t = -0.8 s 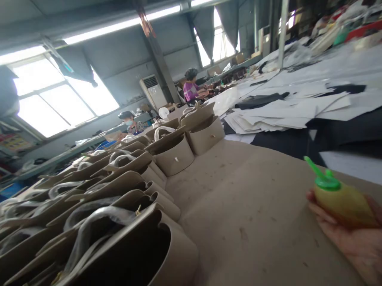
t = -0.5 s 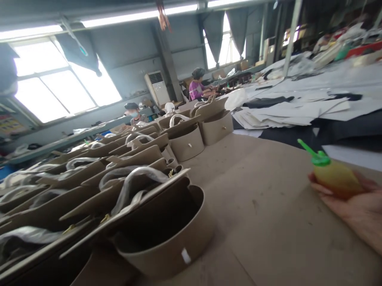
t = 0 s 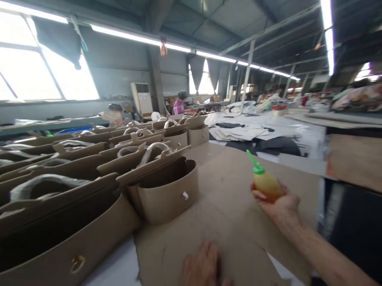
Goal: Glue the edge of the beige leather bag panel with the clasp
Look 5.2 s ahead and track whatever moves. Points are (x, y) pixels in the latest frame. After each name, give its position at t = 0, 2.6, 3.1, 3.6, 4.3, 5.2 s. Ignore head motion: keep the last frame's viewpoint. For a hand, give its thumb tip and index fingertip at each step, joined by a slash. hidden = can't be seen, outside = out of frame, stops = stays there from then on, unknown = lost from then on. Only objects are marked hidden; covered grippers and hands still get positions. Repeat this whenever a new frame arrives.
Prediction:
yellow glue bottle with green nozzle: (267, 184) (253, 211) (261, 214) (261, 214) (263, 216) (268, 224)
right hand: (274, 173)/(262, 173) (272, 208)/(259, 202) (278, 207)/(264, 201) (281, 207)/(266, 201) (285, 208)/(270, 203) (287, 214)/(271, 208)

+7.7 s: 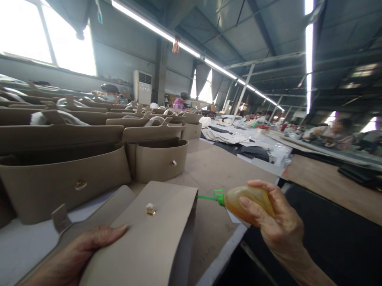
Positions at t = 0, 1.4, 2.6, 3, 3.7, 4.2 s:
yellow glue bottle with green nozzle: (248, 204) (250, 216) (247, 220) (243, 221) (244, 235) (249, 253)
beige leather bag with gold clasp: (145, 237) (143, 238) (144, 240) (144, 243) (139, 249) (138, 255)
right hand: (244, 195)/(249, 187) (247, 208)/(252, 197) (243, 212)/(248, 202) (240, 211)/(244, 202) (238, 222)/(242, 214) (243, 236)/(246, 225)

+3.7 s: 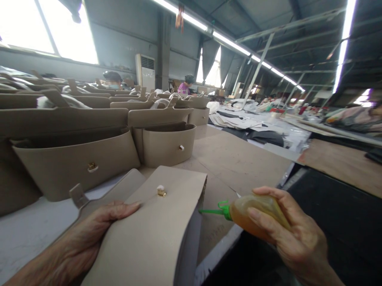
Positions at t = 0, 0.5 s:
yellow glue bottle with green nozzle: (258, 216) (263, 232)
right hand: (252, 203)/(256, 196) (257, 216)/(260, 207)

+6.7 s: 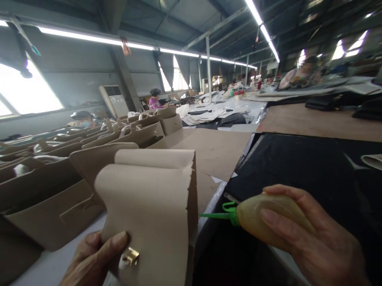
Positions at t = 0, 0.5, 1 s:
yellow glue bottle with green nozzle: (273, 220) (250, 212) (247, 219)
left hand: (126, 234)/(129, 238) (130, 229)/(132, 235) (132, 228)/(133, 234)
right hand: (263, 205)/(265, 194) (247, 203)/(250, 192) (243, 210)/(245, 200)

